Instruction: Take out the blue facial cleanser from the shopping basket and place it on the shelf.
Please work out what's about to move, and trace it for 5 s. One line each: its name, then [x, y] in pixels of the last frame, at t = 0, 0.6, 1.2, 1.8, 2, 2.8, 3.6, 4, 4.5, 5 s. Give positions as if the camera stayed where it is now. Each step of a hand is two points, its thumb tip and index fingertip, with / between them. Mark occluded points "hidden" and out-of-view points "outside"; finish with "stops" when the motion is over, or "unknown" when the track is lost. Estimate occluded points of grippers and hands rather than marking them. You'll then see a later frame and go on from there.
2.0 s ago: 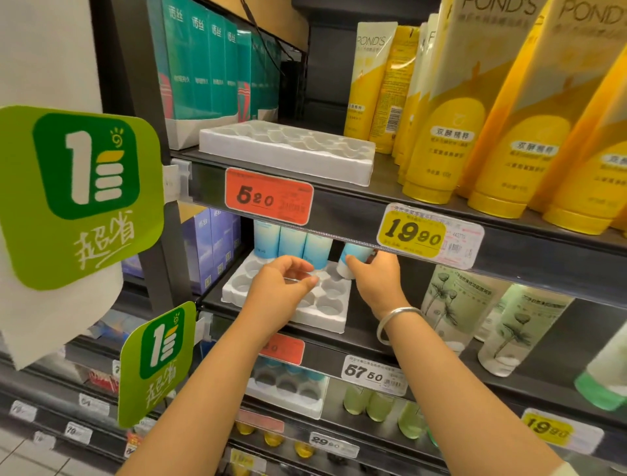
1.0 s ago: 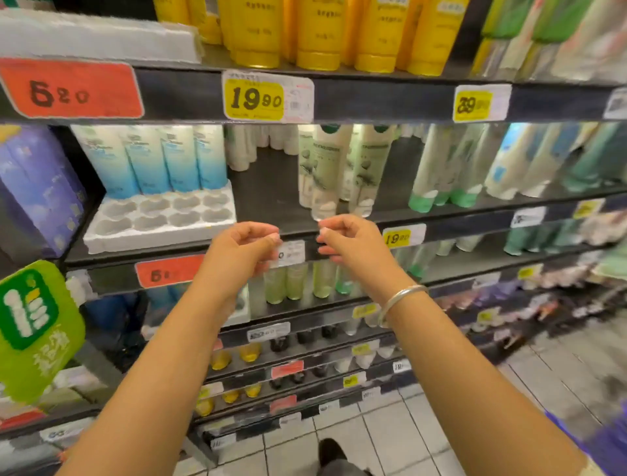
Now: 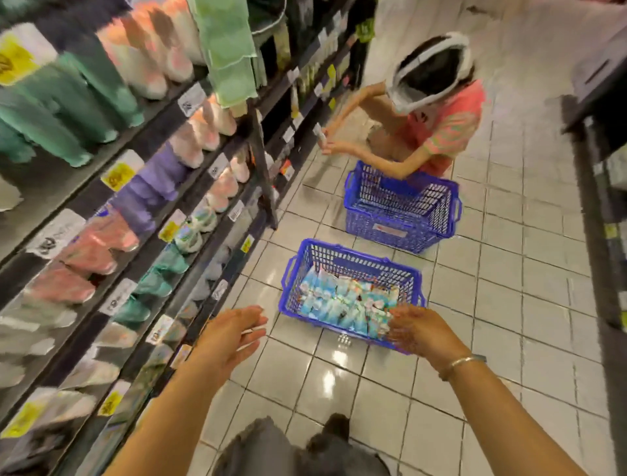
blue and white facial cleanser tube: hidden [351, 311] [351, 311] [354, 307] [354, 307] [351, 310] [353, 233] [322, 207] [42, 302] hidden
blue and white facial cleanser tube: hidden [336, 310] [336, 310] [344, 313] [344, 313] [331, 297] [312, 240] [267, 223] outside hidden
left hand: [257, 311]/[263, 311] [317, 271]/[317, 272] [331, 316]/[331, 316] [338, 321]/[334, 313] [340, 318]/[336, 311] [336, 301]/[332, 299] [320, 247]/[315, 245] [277, 231]/[270, 226] outside unknown
right hand: [393, 321]/[389, 315] [379, 290]/[377, 288] [362, 323]/[362, 324] [352, 313]/[355, 310] [353, 313]/[355, 311] [352, 311]/[357, 312] [366, 233]/[361, 231] [325, 206]/[319, 204] [90, 278]/[72, 285] unknown

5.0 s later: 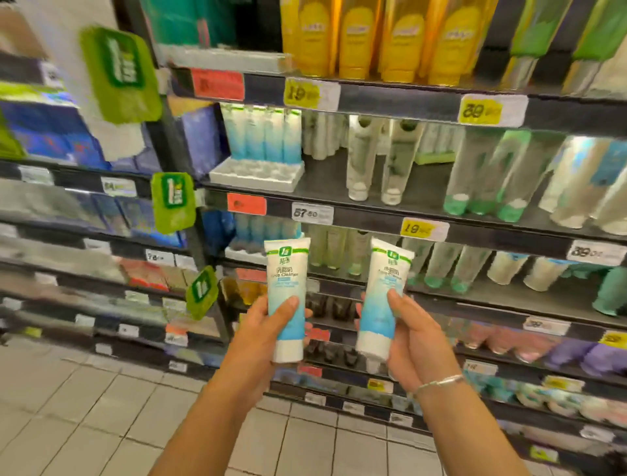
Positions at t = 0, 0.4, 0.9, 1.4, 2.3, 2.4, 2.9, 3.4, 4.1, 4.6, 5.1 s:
blue and white facial cleanser tube: [383, 298] [296, 208] [244, 138] [228, 131] [212, 122] [212, 122] [212, 122] [212, 122] [212, 122] hidden hidden
blue and white facial cleanser tube: [287, 298] [225, 247] [217, 193] [205, 177] [229, 166] [239, 163] [258, 146] [253, 148] [258, 150] [258, 150] hidden
left hand: [297, 303]/[299, 294] [231, 249]/[240, 245] [223, 189]/[224, 189] [209, 172]/[212, 172] [229, 160]/[232, 158] [239, 156]/[235, 152] [257, 148]/[251, 132] [238, 155]/[233, 144] [241, 179]/[240, 170] [291, 317]/[294, 315] outside
right hand: [383, 292]/[372, 286] [299, 210]/[291, 205] [241, 134]/[247, 130] [225, 132]/[239, 135] [245, 148]/[244, 142] [252, 147]/[249, 144] [253, 132]/[251, 128] [246, 131]/[255, 142] [260, 151]/[264, 152] [347, 320]/[348, 316] outside

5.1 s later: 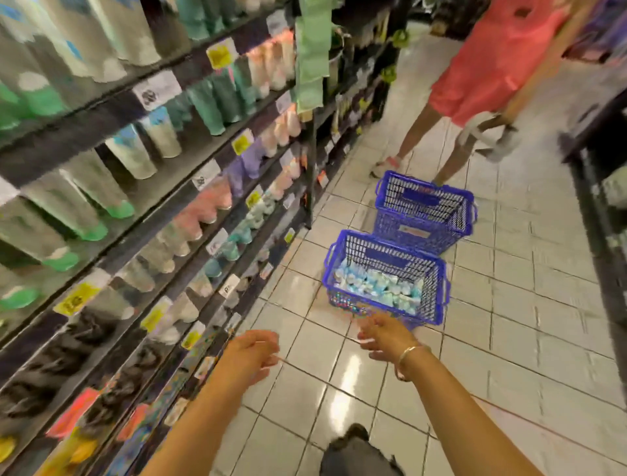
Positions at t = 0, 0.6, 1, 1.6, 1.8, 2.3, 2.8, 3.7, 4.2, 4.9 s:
blue and white facial cleanser tube: hidden [381, 287] [381, 287] [381, 287] [381, 287] [380, 289] [383, 277] [383, 120] [351, 102] [136, 183]
blue and white facial cleanser tube: hidden [356, 298] [356, 298] [356, 298] [360, 296] [360, 297] [360, 272] [340, 113] [303, 111] [20, 278]
left hand: [280, 342]/[279, 341] [368, 245]/[371, 245] [364, 232]/[365, 230] [356, 291]/[349, 292] [357, 298]/[350, 295] [362, 301]/[354, 296] [366, 271]/[360, 273] [350, 117]/[345, 114] [323, 115]/[312, 116] [64, 266]/[46, 266]
right hand: [361, 326]/[360, 327] [418, 268]/[415, 269] [393, 257]/[392, 253] [380, 293]/[376, 291] [377, 293]/[377, 295] [375, 289]/[379, 296] [379, 280]/[379, 279] [378, 122]/[376, 122] [347, 113]/[338, 108] [141, 205]/[113, 195]

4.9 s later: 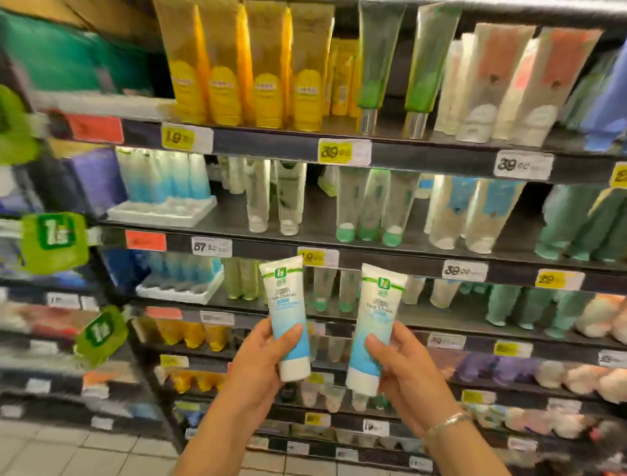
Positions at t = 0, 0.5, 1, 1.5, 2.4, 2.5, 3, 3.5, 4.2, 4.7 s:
blue and white facial cleanser tube: [374, 328] [211, 233] [183, 180] [171, 180] hidden hidden hidden hidden [175, 181] [175, 181]
blue and white facial cleanser tube: [288, 318] [128, 251] [87, 223] [93, 202] [146, 186] [163, 189] [192, 180] [191, 183] [186, 182] [186, 182]
left hand: [302, 333]/[302, 319] [141, 266]/[153, 255] [102, 238]/[111, 226] [107, 216]/[113, 204] [158, 193]/[160, 186] [176, 192]/[172, 187] [201, 184]/[191, 176] [188, 182]/[184, 176] [177, 191]/[176, 187] [203, 272]/[203, 266]
right hand: [362, 341]/[360, 318] [197, 240]/[207, 231] [169, 183]/[188, 173] [161, 183]/[177, 172] [188, 189]/[195, 184] [194, 192]/[195, 187] [189, 196]/[196, 181] [186, 193]/[201, 183] [191, 205]/[203, 196] [269, 312]/[271, 304]

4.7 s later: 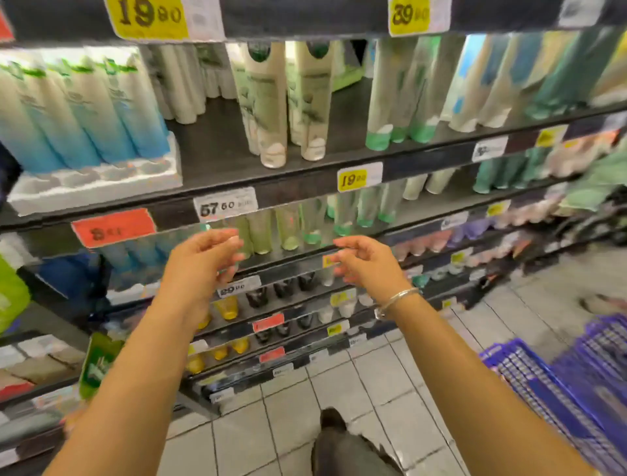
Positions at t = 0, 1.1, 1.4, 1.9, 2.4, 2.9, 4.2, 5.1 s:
blue and white facial cleanser tube: hidden [518, 416] [518, 416] [518, 416] [518, 416] [524, 424] outside [518, 328]
blue and white facial cleanser tube: hidden hidden [500, 390] [500, 390] [500, 390] [502, 397] [611, 275] [452, 390]
left hand: [239, 240]/[239, 233] outside outside [536, 379]/[541, 380] [498, 391]/[488, 388] [506, 400]/[493, 398] [618, 270]/[608, 282] [474, 388]/[437, 365]
right hand: [338, 257]/[333, 247] outside outside [568, 423]/[568, 417] [515, 420]/[521, 425] [519, 416]/[519, 423] outside [499, 325]/[479, 307]

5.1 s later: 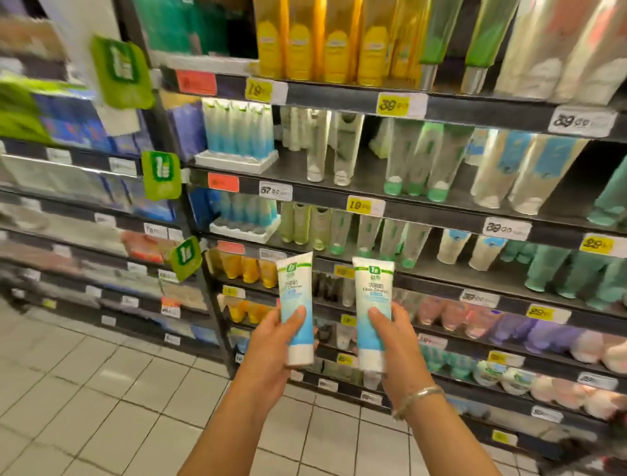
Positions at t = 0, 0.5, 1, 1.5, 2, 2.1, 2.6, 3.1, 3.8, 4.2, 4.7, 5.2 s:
blue and white facial cleanser tube: [373, 313] [255, 252] [222, 157] [203, 126] [204, 125] [205, 125] [201, 125] [201, 125] [201, 125] [201, 125] [201, 125] hidden
blue and white facial cleanser tube: [297, 308] [171, 262] [179, 197] [181, 177] [171, 161] [168, 159] [191, 160] [219, 134] [216, 123] [217, 129] [214, 127] hidden
left hand: [307, 311]/[307, 303] [179, 266]/[189, 258] [187, 201]/[187, 197] [188, 179]/[187, 178] [177, 167]/[179, 162] [174, 163]/[178, 159] [198, 163]/[196, 159] [227, 154]/[217, 140] [224, 148]/[217, 136] [223, 150]/[216, 138] [229, 217]/[234, 212] [257, 362]/[258, 362]
right hand: [366, 309]/[367, 298] [251, 254]/[256, 243] [215, 162]/[224, 155] [197, 129]/[209, 121] [199, 138]/[212, 127] [203, 139]/[215, 130] [216, 143]/[218, 142] [222, 131]/[225, 125] [218, 124]/[219, 119] [216, 128]/[224, 124] [259, 225]/[257, 224] outside

